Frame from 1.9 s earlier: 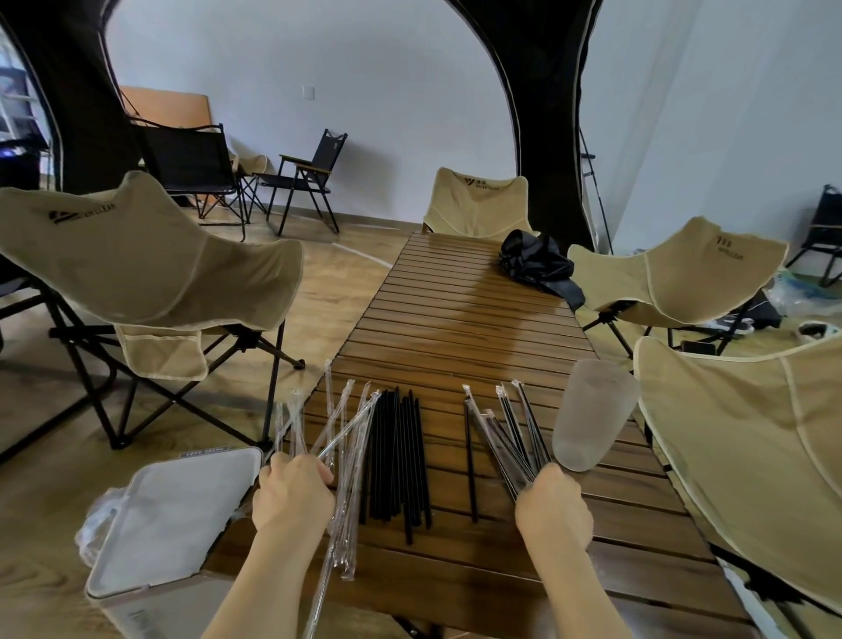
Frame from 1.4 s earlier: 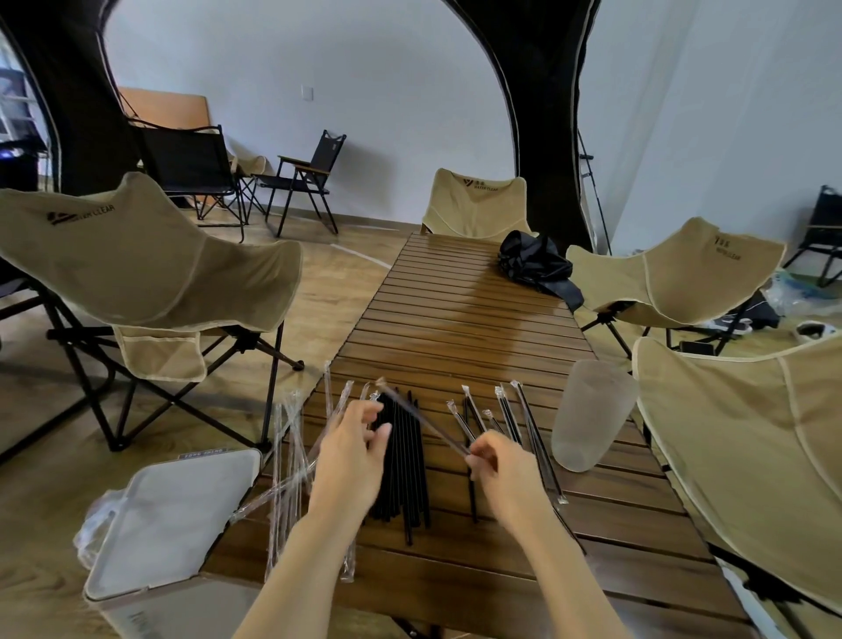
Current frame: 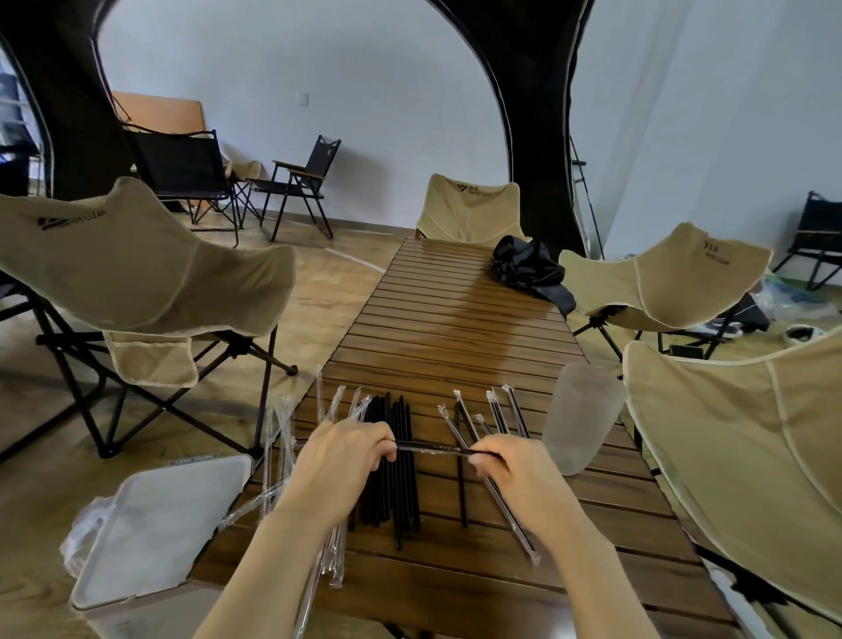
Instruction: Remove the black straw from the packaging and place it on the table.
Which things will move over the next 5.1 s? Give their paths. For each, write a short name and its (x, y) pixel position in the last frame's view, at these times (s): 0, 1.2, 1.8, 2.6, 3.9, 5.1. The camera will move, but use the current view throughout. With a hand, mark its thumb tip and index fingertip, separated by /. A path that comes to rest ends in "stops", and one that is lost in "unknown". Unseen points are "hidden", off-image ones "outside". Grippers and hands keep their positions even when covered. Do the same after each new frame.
black straw: (414, 447) (430, 429) (434, 427) (416, 430) (442, 440) (439, 441)
clear plastic straw wrapper: (414, 447) (422, 430) (425, 430) (398, 432) (444, 437) (463, 436)
left hand: (387, 430)/(396, 452) (409, 419)/(406, 420) (397, 424)/(392, 452) (441, 425)/(449, 420) (390, 439)/(379, 472) (365, 438)/(374, 448)
right hand: (462, 456)/(464, 470) (501, 437)/(489, 430) (504, 433)/(488, 427) (480, 436)/(466, 439) (522, 431)/(505, 420) (542, 433)/(534, 434)

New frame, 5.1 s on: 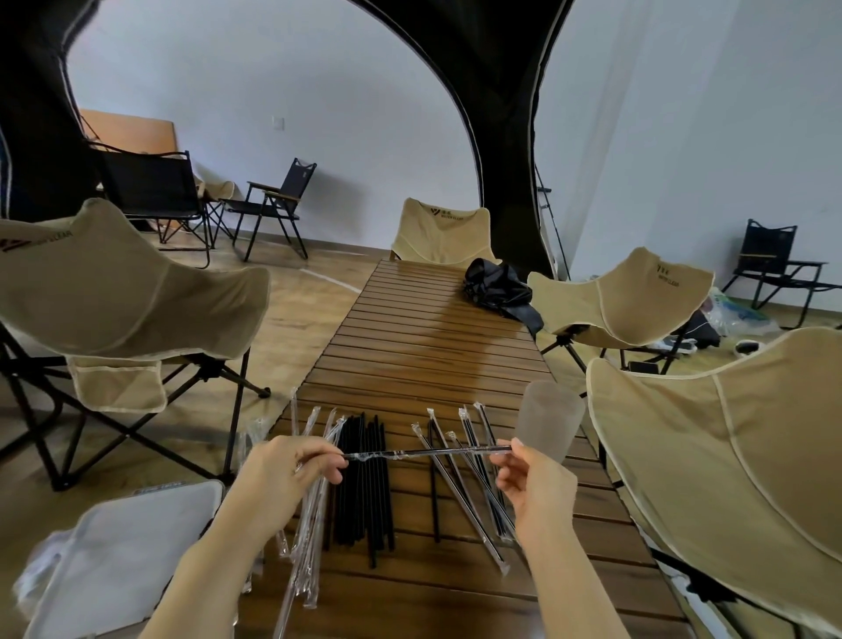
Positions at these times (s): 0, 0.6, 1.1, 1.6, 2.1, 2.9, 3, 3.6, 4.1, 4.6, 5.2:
black straw: (408, 453) (347, 439) (294, 419) (339, 465) (422, 502) stops
clear plastic straw wrapper: (434, 452) (515, 444) (531, 458) (538, 424) (410, 429) (248, 475) (258, 470) (254, 474) hidden hidden hidden
black straw: hidden hidden hidden hidden hidden hidden hidden (459, 468) (463, 456) (356, 449) (356, 438)
clear plastic straw wrapper: hidden hidden hidden hidden hidden hidden hidden (459, 468) (463, 456) (352, 447) (351, 435)
left hand: (340, 457)/(349, 466) (279, 451)/(286, 453) (221, 466)/(219, 464) (320, 468)/(329, 484) (361, 444)/(380, 462) (273, 508)/(274, 499) (283, 523)/(278, 506) (283, 496)/(292, 484) (304, 472)/(315, 468) (332, 427)/(351, 436) (327, 409)/(353, 415)
right hand: (508, 447)/(500, 447) (604, 470)/(585, 460) (617, 477)/(600, 464) (534, 418)/(516, 417) (414, 450)/(405, 452) (463, 511)/(464, 495) (467, 515)/(467, 497) (485, 523)/(486, 512) (474, 500)/(481, 504) (415, 484)/(413, 485) (416, 477)/(407, 491)

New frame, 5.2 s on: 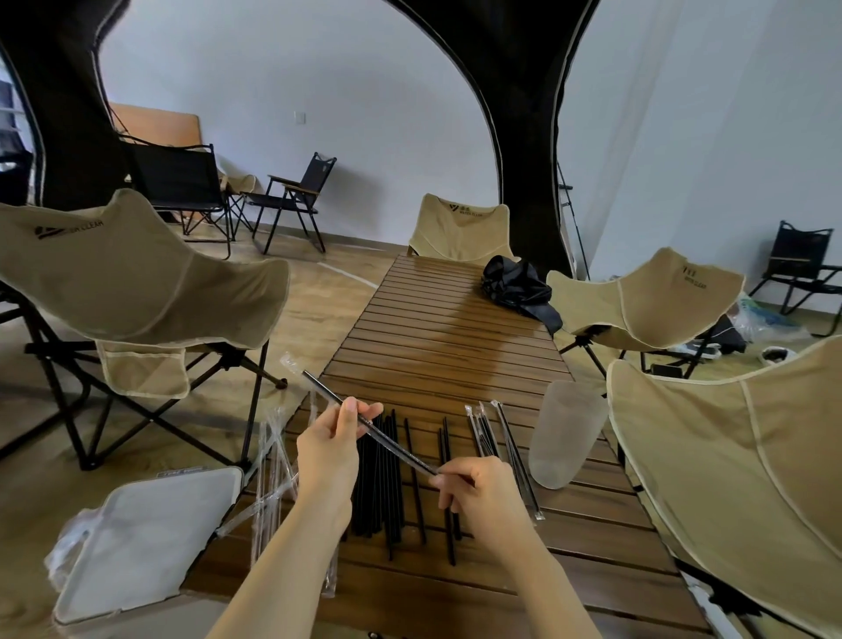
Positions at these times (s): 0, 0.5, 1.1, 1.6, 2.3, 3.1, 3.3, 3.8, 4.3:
black straw: (378, 431) (386, 431) (396, 424) (391, 439) (380, 437) (410, 434) (402, 429) (324, 437) (335, 424)
clear plastic straw wrapper: (372, 427) (381, 429) (396, 424) (391, 438) (390, 441) (420, 436) (426, 435) (456, 442) (507, 410)
left hand: (350, 401)/(375, 407) (328, 382)/(351, 385) (374, 396)/(400, 403) (304, 391)/(333, 390) (315, 407)/(349, 415) (335, 398)/(357, 392) (323, 397)/(344, 395) (209, 425)/(234, 419) (265, 417)/(284, 415)
right hand: (436, 472)/(426, 486) (450, 466)/(437, 480) (446, 462)/(433, 475) (447, 459)/(434, 472) (445, 454)/(437, 470) (468, 450)/(457, 458) (478, 449)/(471, 461) (546, 448)/(530, 456) (510, 458)/(588, 405)

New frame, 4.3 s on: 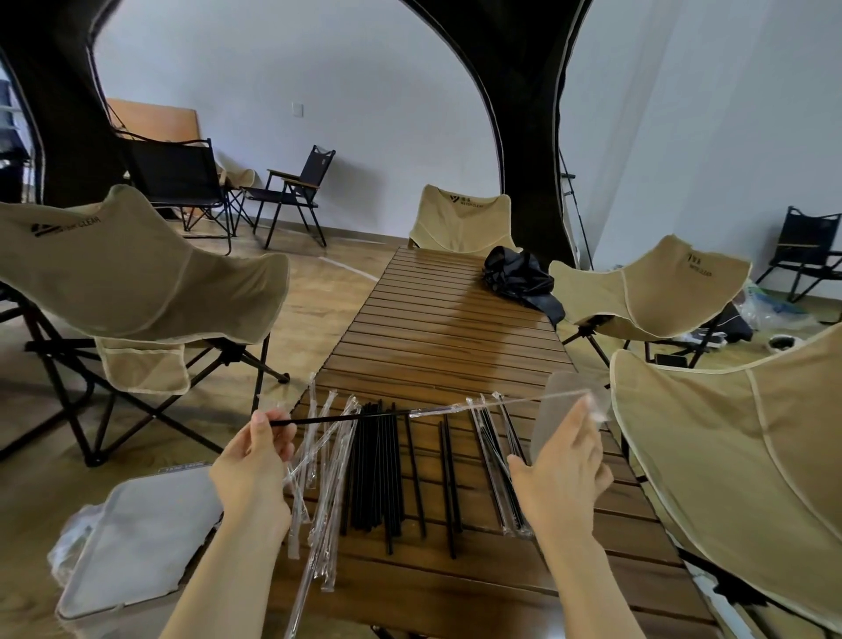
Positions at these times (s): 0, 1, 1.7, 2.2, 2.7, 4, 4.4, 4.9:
black straw: (331, 418) (364, 444) (445, 472) stops
clear plastic straw wrapper: (507, 402) (520, 477) (415, 422) (276, 456) (273, 451) hidden hidden hidden
black straw: hidden hidden hidden hidden (518, 458) (382, 466) (404, 460) (396, 464)
clear plastic straw wrapper: hidden hidden hidden hidden (518, 458) (382, 466) (408, 460) (405, 466)
left hand: (260, 412)/(279, 410) (359, 447)/(353, 435) (403, 468)/(402, 458) (282, 495)/(291, 490) (309, 479)/(297, 473) (406, 456)/(408, 482) (379, 445)/(390, 466) (385, 452)/(394, 473)
right hand: (510, 450)/(589, 395) (531, 424)/(512, 455) (460, 473)/(470, 441) (511, 516)/(504, 498) (528, 483)/(520, 469) (450, 463)/(441, 475) (476, 461)/(466, 457) (457, 467)/(447, 475)

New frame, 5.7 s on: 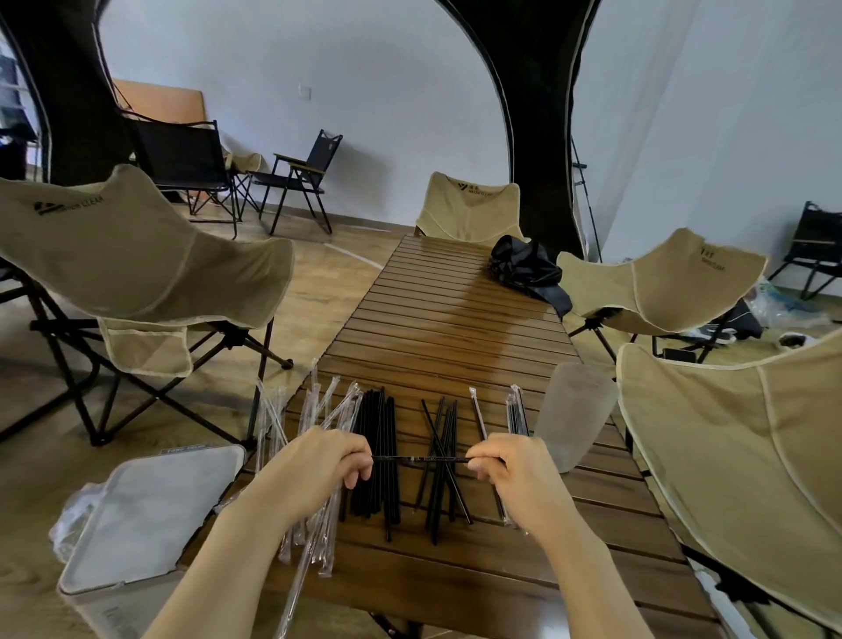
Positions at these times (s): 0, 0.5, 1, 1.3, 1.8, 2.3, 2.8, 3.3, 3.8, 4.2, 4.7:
black straw: (395, 458) (390, 467) (393, 467) (408, 450) (407, 461) (404, 465) (414, 461) (413, 443) (411, 439) (354, 422) (377, 437)
clear plastic straw wrapper: (418, 458) (417, 467) (426, 466) (437, 450) (440, 460) (435, 464) (440, 463) (437, 448) (428, 442) (452, 431) (463, 416)
left hand: (371, 448)/(370, 476) (380, 457)/(379, 484) (405, 461)/(406, 488) (395, 469)/(402, 431) (378, 455)/(381, 473) (389, 465)/(388, 486) (376, 456)/(378, 472) (363, 428)/(362, 457) (331, 422)/(343, 441) (276, 410)/(288, 434) (332, 453)/(333, 472)
right hand: (475, 453)/(461, 461) (465, 457)/(453, 465) (461, 456)/(448, 468) (493, 453)/(479, 450) (496, 456)/(484, 454) (468, 461)/(454, 449) (484, 461)/(472, 459) (476, 457)/(475, 469) (490, 455)/(481, 457) (532, 439)/(521, 457) (510, 440)/(498, 449)

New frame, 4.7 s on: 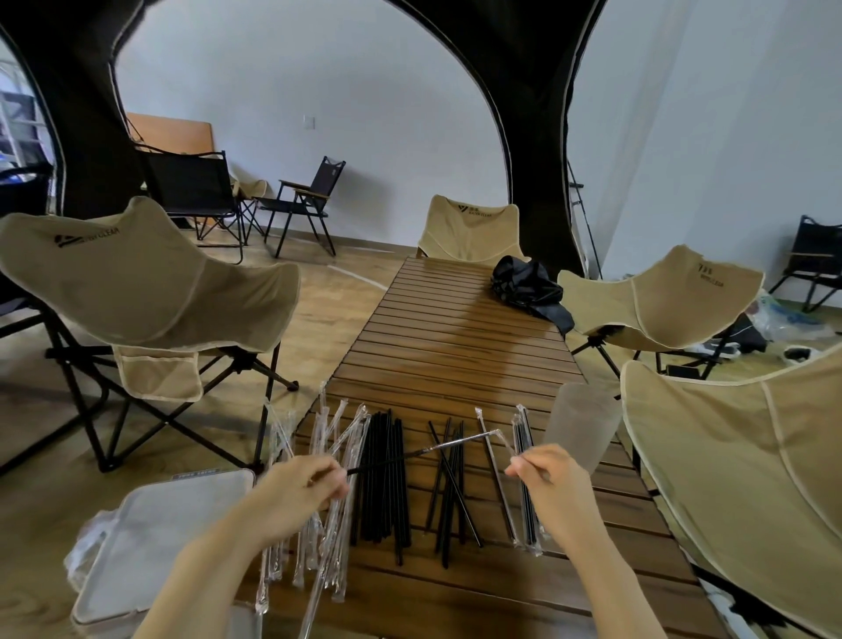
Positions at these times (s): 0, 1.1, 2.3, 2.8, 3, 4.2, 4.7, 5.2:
black straw: (388, 460) (382, 453) (452, 480) stops
clear plastic straw wrapper: (471, 437) (500, 453) (426, 457) (421, 479) (405, 487) (313, 460) hidden hidden
black straw in clear wrapper: (497, 476) (497, 476) (497, 476) (497, 476) (497, 476) (494, 472) (498, 476) (470, 440)
left hand: (344, 477)/(345, 495) (341, 451)/(351, 450) (417, 441)/(408, 434) (371, 490)/(369, 481) (387, 507)/(387, 466) (321, 506)/(320, 466) (352, 470)/(369, 455) (396, 466)/(398, 430)
right hand: (517, 461)/(505, 470) (521, 461)/(514, 479) (432, 472)/(424, 486) (473, 466)/(472, 482) (449, 472)/(445, 478) (490, 521)/(492, 507) (508, 528)/(505, 511) (490, 488)/(489, 488)

